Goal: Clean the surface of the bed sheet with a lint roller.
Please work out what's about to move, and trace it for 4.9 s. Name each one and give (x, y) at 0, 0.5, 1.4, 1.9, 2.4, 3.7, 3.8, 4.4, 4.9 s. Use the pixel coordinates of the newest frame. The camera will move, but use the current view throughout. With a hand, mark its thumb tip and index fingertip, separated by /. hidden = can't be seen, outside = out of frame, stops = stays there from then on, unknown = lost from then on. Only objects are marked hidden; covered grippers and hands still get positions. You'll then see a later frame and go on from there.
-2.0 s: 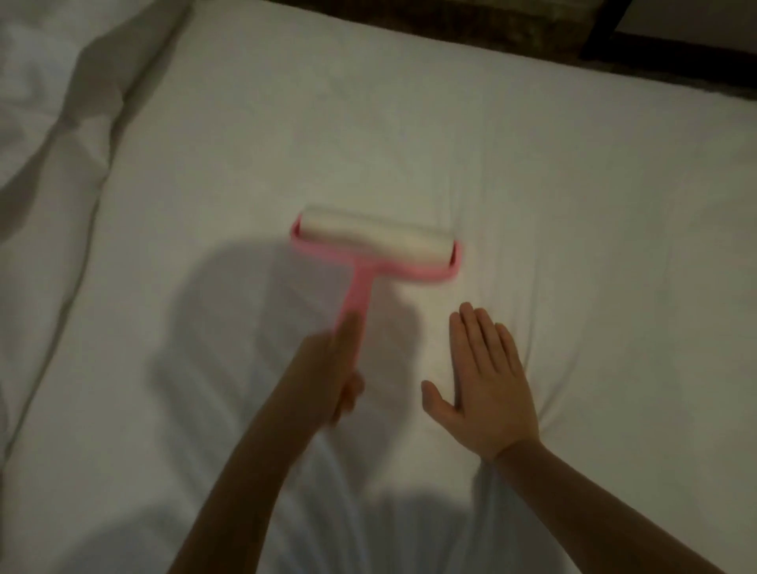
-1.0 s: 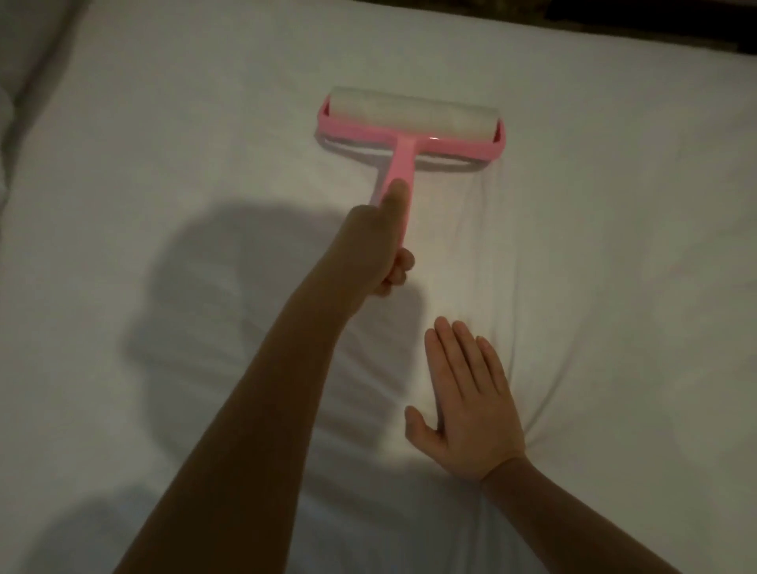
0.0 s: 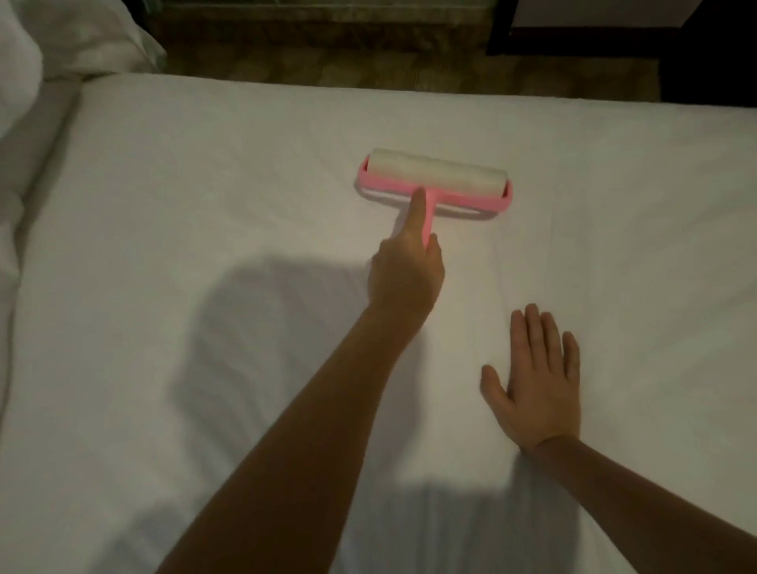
pink lint roller: (434, 192) (434, 230) (422, 350) (443, 269) (470, 184) (444, 308) (413, 383) (397, 517) (441, 549)
left hand: (431, 228)/(412, 180) (429, 270)/(408, 216) (431, 425)/(413, 342) (451, 333)/(437, 272) (470, 224)/(451, 174) (426, 352)/(416, 298) (382, 447)/(380, 400) (370, 556)/(377, 482) outside/(433, 516)
right hand: (488, 360)/(521, 313) (487, 363)/(517, 312) (486, 363)/(515, 309) (489, 363)/(517, 308) (489, 364)/(517, 312) (513, 371)/(524, 322) (515, 409)/(533, 353) outside outside

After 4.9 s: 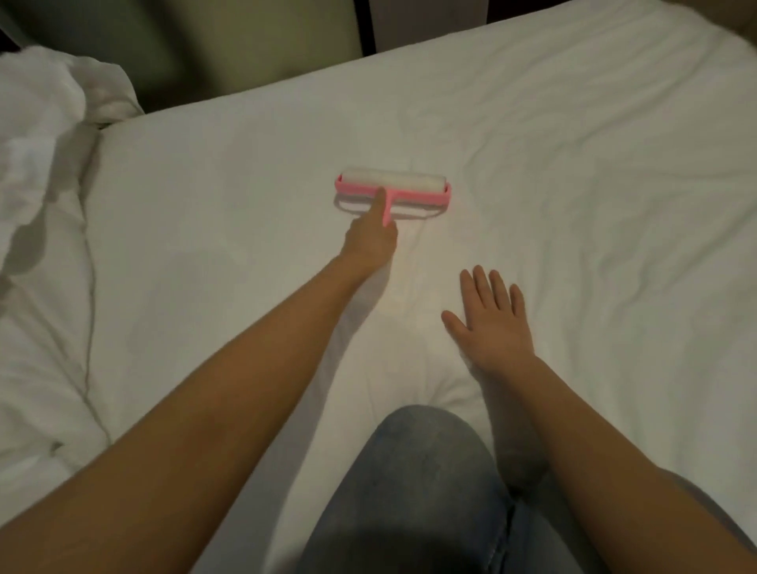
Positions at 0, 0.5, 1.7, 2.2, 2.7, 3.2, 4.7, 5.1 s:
pink lint roller: (393, 193) (411, 239) (477, 248) (463, 306) (462, 325) (514, 258) (706, 195) (551, 277)
left hand: (390, 222)/(384, 186) (387, 271)/(391, 225) (454, 276)/(460, 233) (449, 322)/(456, 281) (433, 341)/(451, 304) (485, 277)/(505, 247) (653, 218)/(689, 172) (501, 301)/(538, 257)
right hand: (446, 308)/(467, 267) (460, 333)/(519, 264) (499, 343)/(568, 273) (512, 365)/(574, 281) (518, 360)/(580, 275) (532, 350)/(613, 275) (721, 273)/outside (633, 329)/(728, 301)

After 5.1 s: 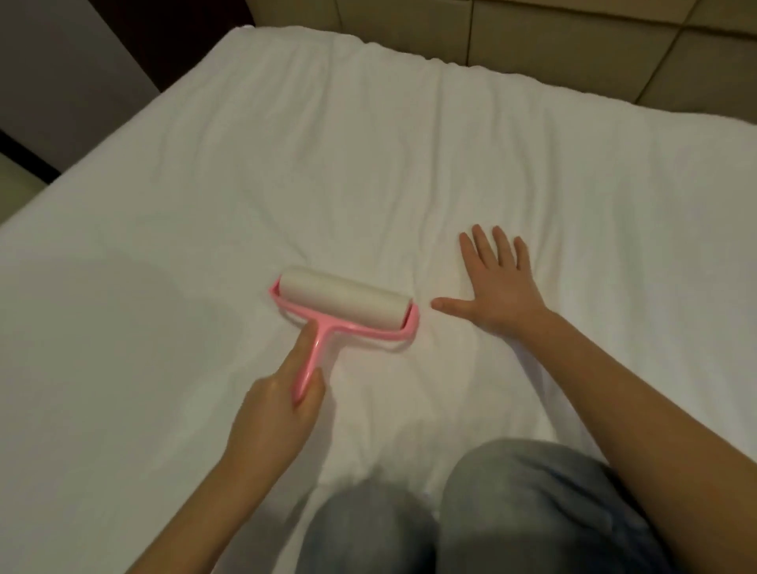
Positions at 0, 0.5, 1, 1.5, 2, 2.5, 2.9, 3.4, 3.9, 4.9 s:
pink lint roller: (337, 316) (377, 250) (398, 237) (354, 321) (295, 445) (250, 526) (279, 472) outside outside outside
left hand: (317, 369)/(311, 310) (359, 283)/(361, 236) (383, 279)/(384, 229) (329, 362)/(329, 304) (256, 498)/(259, 427) outside/(196, 524) (243, 523)/(243, 453) outside outside outside
right hand: (430, 298)/(465, 229) (408, 379)/(462, 286) (408, 379)/(462, 286) (409, 458)/(443, 348) (399, 480)/(425, 370) (405, 481)/(419, 377) (407, 460)/(421, 371) outside/(214, 473) outside/(236, 467) outside/(220, 491)

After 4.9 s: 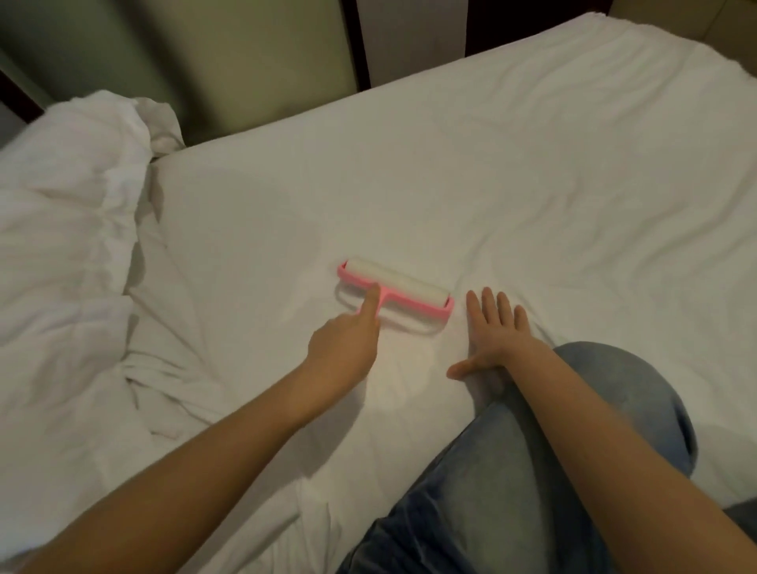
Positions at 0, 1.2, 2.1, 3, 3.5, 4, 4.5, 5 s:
pink lint roller: (392, 293) (337, 278) (340, 325) (273, 232) (282, 231) (295, 256) (300, 276) (309, 329)
left hand: (372, 314)/(377, 276) (333, 307)/(328, 271) (328, 359)/(326, 315) (272, 254)/(266, 230) (282, 249)/(278, 227) (292, 283)/(288, 255) (290, 293)/(288, 267) (298, 345)/(299, 311)
right hand: (447, 372)/(472, 289) (389, 375)/(412, 300) (388, 357)/(416, 291) (336, 341)/(369, 274) (341, 341)/(373, 277) (353, 353)/(384, 285) (371, 360)/(393, 300) (376, 362)/(398, 302)

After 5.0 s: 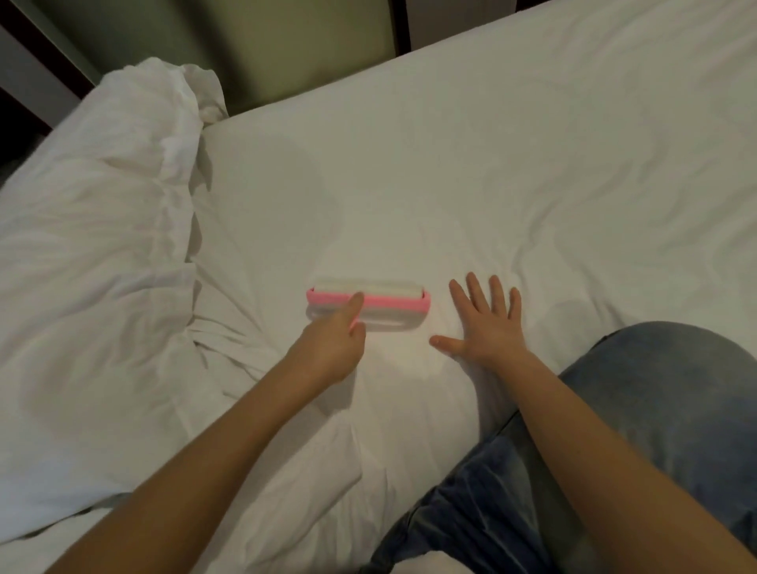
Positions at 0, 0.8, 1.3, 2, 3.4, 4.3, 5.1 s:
pink lint roller: (368, 301) (407, 205) (411, 203) (310, 199) (341, 262) (300, 191) (306, 206)
left hand: (358, 316)/(357, 283) (411, 230)/(404, 198) (412, 230)/(408, 197) (307, 224)/(303, 198) (333, 286)/(333, 257) (297, 206)/(295, 188) (316, 238)/(303, 207)
right hand: (430, 336)/(454, 277) (437, 345)/(471, 276) (436, 344)/(471, 276) (368, 320)/(393, 243) (386, 322)/(422, 254) (346, 269)/(377, 206) (345, 236)/(384, 186)

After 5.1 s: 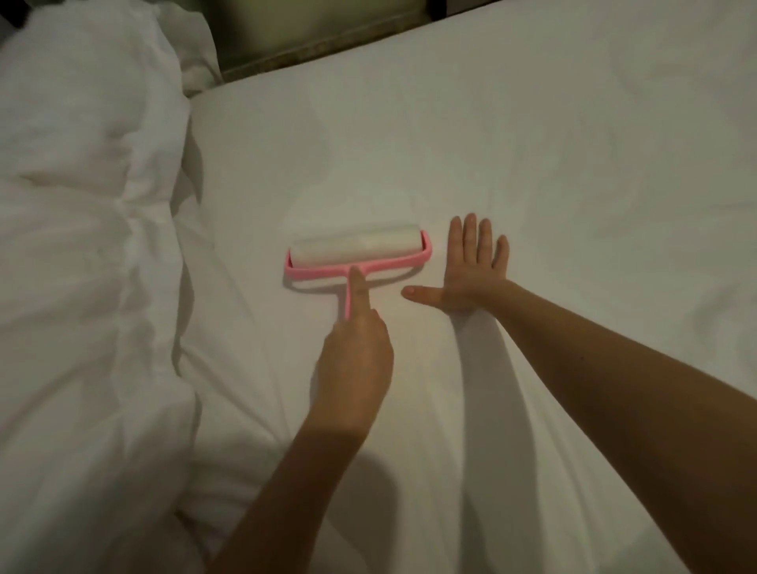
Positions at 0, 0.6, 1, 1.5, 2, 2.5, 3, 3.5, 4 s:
pink lint roller: (357, 262) (356, 189) (359, 193) (351, 156) (352, 126) (359, 127) (347, 86) (347, 95) (343, 99)
left hand: (372, 314)/(352, 263) (372, 230)/(351, 185) (376, 233)/(355, 189) (359, 172)/(352, 137) (359, 154)/(348, 119) (375, 157)/(388, 131) (259, 149)/(257, 145) (289, 162)/(258, 149) (284, 158)/(268, 147)
right hand: (401, 292)/(457, 218) (453, 236)/(458, 204) (444, 235)/(456, 202) (446, 181)/(462, 148) (431, 150)/(441, 126) (389, 133)/(387, 162) (338, 94)/(346, 57) (340, 107)/(336, 97) (342, 113)/(332, 95)

